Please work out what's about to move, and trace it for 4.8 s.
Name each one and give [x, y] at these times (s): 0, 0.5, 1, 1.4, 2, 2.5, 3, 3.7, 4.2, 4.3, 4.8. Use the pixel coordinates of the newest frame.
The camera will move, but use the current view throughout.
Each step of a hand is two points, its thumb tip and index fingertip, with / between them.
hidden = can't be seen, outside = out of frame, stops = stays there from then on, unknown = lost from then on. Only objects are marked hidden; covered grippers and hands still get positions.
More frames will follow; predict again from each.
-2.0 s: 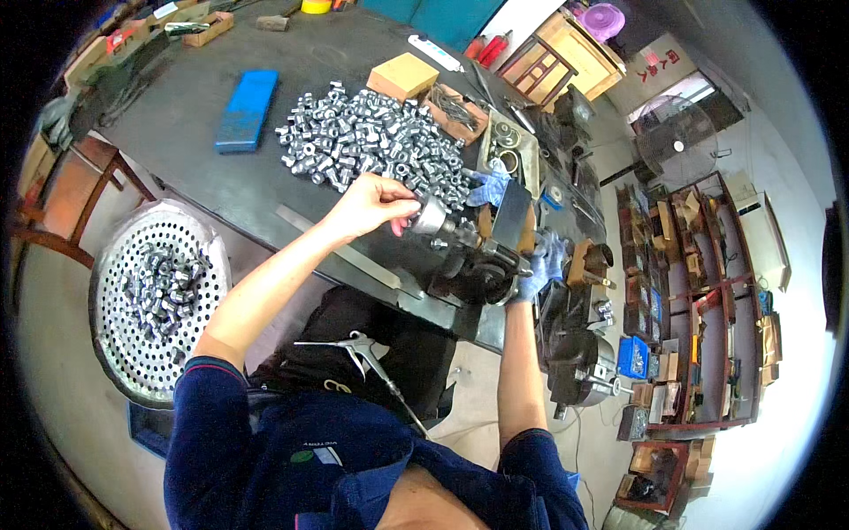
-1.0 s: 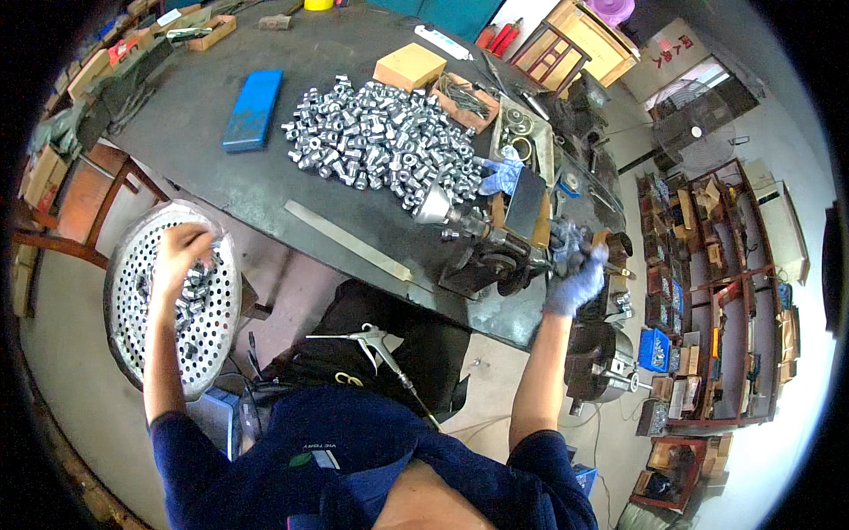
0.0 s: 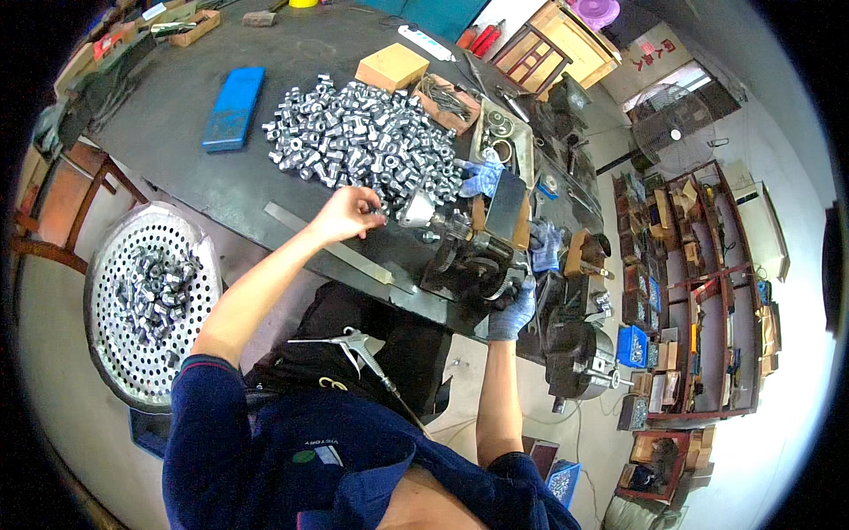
black crank handle: [504, 297] [506, 298] [550, 263] [518, 262] [551, 271] [530, 249] [515, 299] [506, 292] [503, 289] [506, 296] [519, 305]
small silver metal fitting: [375, 212] [403, 203] [400, 200] [403, 201] [398, 201] [337, 197] hidden hidden hidden hidden hidden
small silver metal fitting: hidden [370, 227] [370, 227] [370, 227] [370, 227] [370, 227] [370, 227] [375, 227] [396, 202] stops
left hand: [380, 218]/[379, 209] [402, 202]/[405, 194] [398, 204]/[403, 194] [402, 204]/[407, 196] [399, 194]/[398, 199] [330, 192]/[330, 193] [170, 256]/[162, 245] [378, 238]/[375, 225] [398, 196]/[403, 191] stops
right hand: [533, 278]/[522, 272] [537, 282]/[520, 285] [585, 245]/[565, 246] [524, 250]/[515, 245] [583, 261]/[564, 259] [544, 230]/[542, 227] [537, 288]/[522, 289] [530, 274]/[519, 266] [533, 275]/[521, 269] [534, 280]/[521, 279] [550, 288]/[529, 289]

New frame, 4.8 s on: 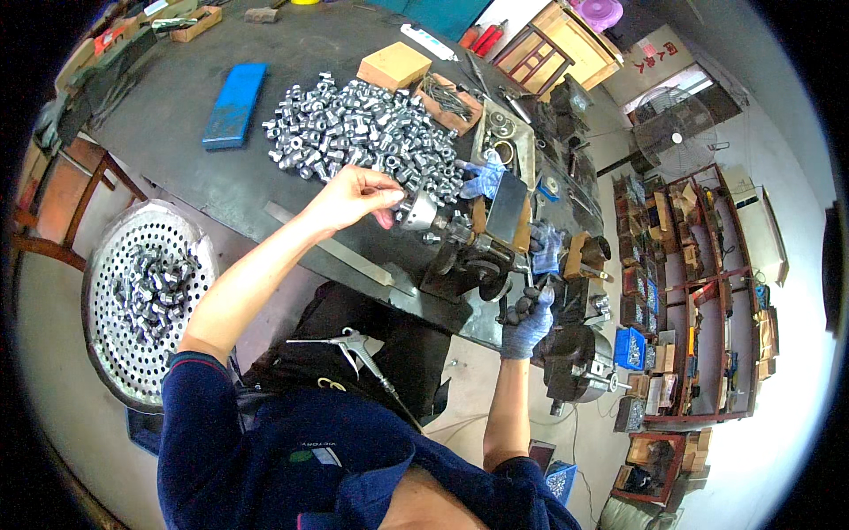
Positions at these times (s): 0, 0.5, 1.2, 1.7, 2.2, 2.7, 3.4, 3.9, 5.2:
black crank handle: [520, 307] [541, 298] [507, 286] [525, 260] [519, 305] [549, 269] [508, 289] [507, 297] [523, 307]
small silver metal fitting: [401, 203] [405, 202] [405, 202] [409, 203] [402, 202] [194, 246] hidden hidden hidden
small silver metal fitting: [431, 237] [431, 237] [431, 237] [431, 237] [431, 237] [431, 237] [431, 237] [433, 237] [403, 203]
left hand: [402, 193]/[406, 196] [402, 205]/[413, 192] [404, 213]/[412, 195] [410, 201]/[410, 200] [401, 188]/[391, 209] [194, 235]/[194, 246] [288, 233]/[284, 223] [431, 232]/[430, 226] [400, 200]/[405, 196]
right hand: [552, 291]/[531, 291] [571, 286]/[548, 288] [530, 269]/[519, 260] [543, 235]/[540, 232] [550, 293]/[528, 292] [579, 256]/[568, 244] [530, 275]/[520, 266] [534, 283]/[518, 276] [553, 292]/[531, 295]

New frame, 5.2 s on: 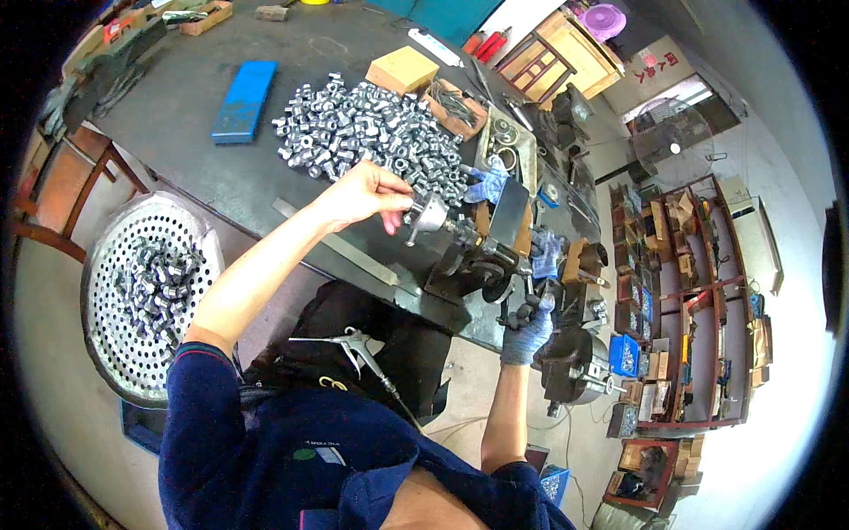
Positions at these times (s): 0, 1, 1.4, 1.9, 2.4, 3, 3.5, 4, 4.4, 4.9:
black crank handle: [523, 313] [526, 309] [546, 297] [519, 269] [522, 273] [513, 308] [549, 286] [507, 287] [508, 299] [505, 298]
left hand: [409, 204]/[413, 200] [417, 193]/[412, 210] [412, 201]/[417, 203] [415, 210]/[422, 199] [423, 196]/[417, 210] [410, 186]/[398, 212] [171, 246]/[169, 261] [403, 223]/[393, 211] [395, 235]/[400, 218] [387, 229]/[381, 219]
right hand: [553, 298]/[531, 300] [556, 296]/[534, 299] [581, 285]/[556, 285] [534, 256]/[532, 252] [534, 261]/[525, 258] [542, 295]/[523, 295] [585, 277]/[566, 273] [527, 276]/[519, 272] [533, 286]/[522, 280] [530, 284]/[521, 279]

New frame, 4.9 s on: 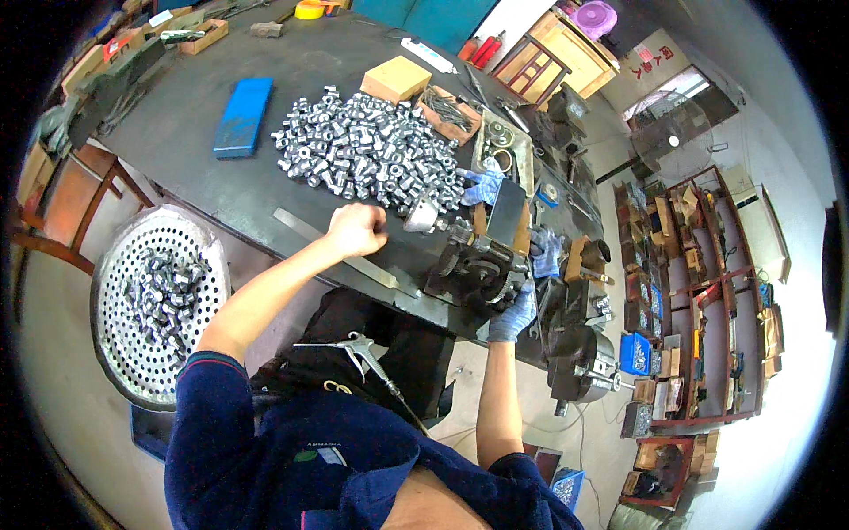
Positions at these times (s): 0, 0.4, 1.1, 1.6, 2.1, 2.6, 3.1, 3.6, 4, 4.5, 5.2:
black crank handle: [505, 297] [505, 298] [548, 267] [508, 292] [545, 260] [528, 263] [509, 306] [506, 294] stops
small silver metal fitting: [379, 227] [406, 208] [404, 209] [405, 209] [404, 207] [390, 203] [166, 257] hidden hidden hidden hidden
small silver metal fitting: hidden hidden hidden hidden hidden hidden hidden hidden hidden [392, 228] [407, 210]
left hand: [383, 234]/[377, 225] [402, 203]/[406, 197] [400, 214]/[408, 202] [403, 216]/[410, 203] [401, 206]/[407, 200] [382, 199]/[386, 196] [169, 262]/[162, 252] [405, 223]/[415, 209] [389, 241]/[392, 229] [383, 237]/[380, 231] [407, 202]/[411, 202]
right hand: [529, 282]/[520, 278] [534, 284]/[521, 280] [584, 250]/[562, 250] [531, 277]/[514, 271] [579, 241]/[560, 239] [546, 243]/[540, 243] [534, 293]/[520, 292] [527, 279]/[517, 277] stops

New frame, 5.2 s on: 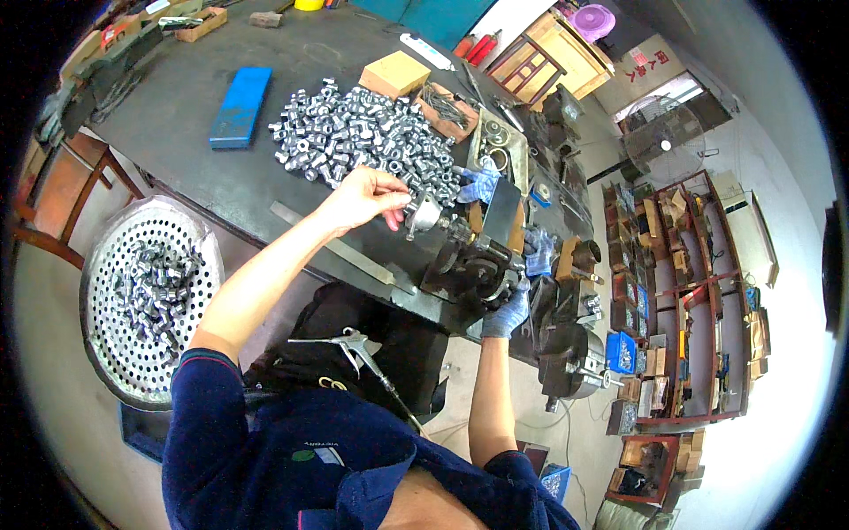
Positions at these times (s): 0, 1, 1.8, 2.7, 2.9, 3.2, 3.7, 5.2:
black crank handle: [499, 294] [508, 272] [508, 275] [499, 281] [497, 292] [496, 298] [498, 298] [514, 309]
small silver metal fitting: hidden hidden hidden hidden hidden [363, 202] [406, 204] [410, 205]
left hand: [408, 199]/[411, 199] [407, 212]/[412, 201] [403, 189]/[403, 200] [376, 217]/[378, 213] [377, 218]/[375, 212] [372, 214]/[365, 210] [404, 202]/[410, 198] [409, 210]/[414, 202]
right hand: [525, 281]/[515, 273] [519, 259]/[509, 253] [525, 267]/[512, 261] [515, 270]/[511, 262] [518, 279]/[511, 272] [523, 283]/[514, 278] [528, 284]/[513, 282] [542, 295]/[523, 297]

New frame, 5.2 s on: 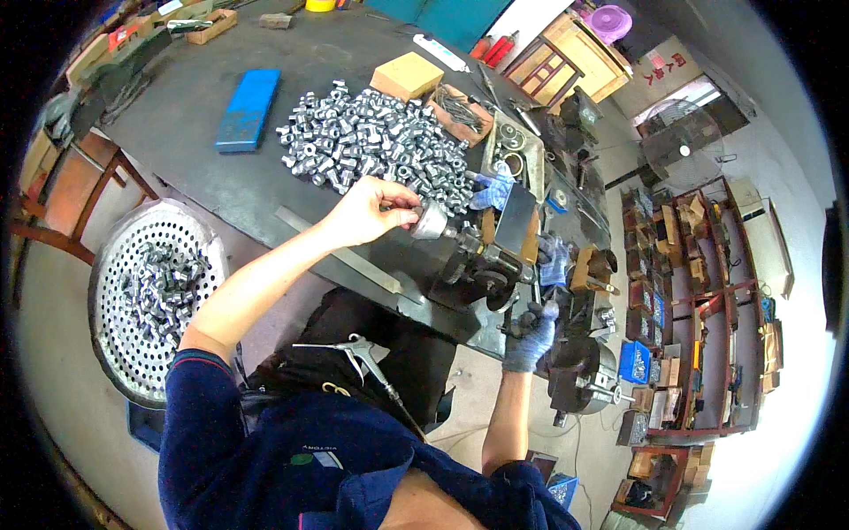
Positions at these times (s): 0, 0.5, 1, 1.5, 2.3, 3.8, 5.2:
black crank handle: [524, 319] [525, 281] [538, 313] [548, 264] [506, 305] [507, 311] [525, 272]
small silver metal fitting: [415, 212] [418, 209] [401, 212] [211, 240] hidden hidden hidden
left hand: [414, 217]/[420, 208] [420, 210]/[423, 208] [400, 205]/[401, 207] [205, 234]/[207, 232] [410, 226]/[407, 219] [403, 206]/[408, 200] [411, 220]/[418, 205]
right hand: [554, 306]/[534, 307] [536, 268]/[529, 263] [575, 305]/[554, 300] [567, 251]/[563, 246] [534, 293]/[520, 291] [539, 297]/[522, 298] [537, 257]/[533, 252]

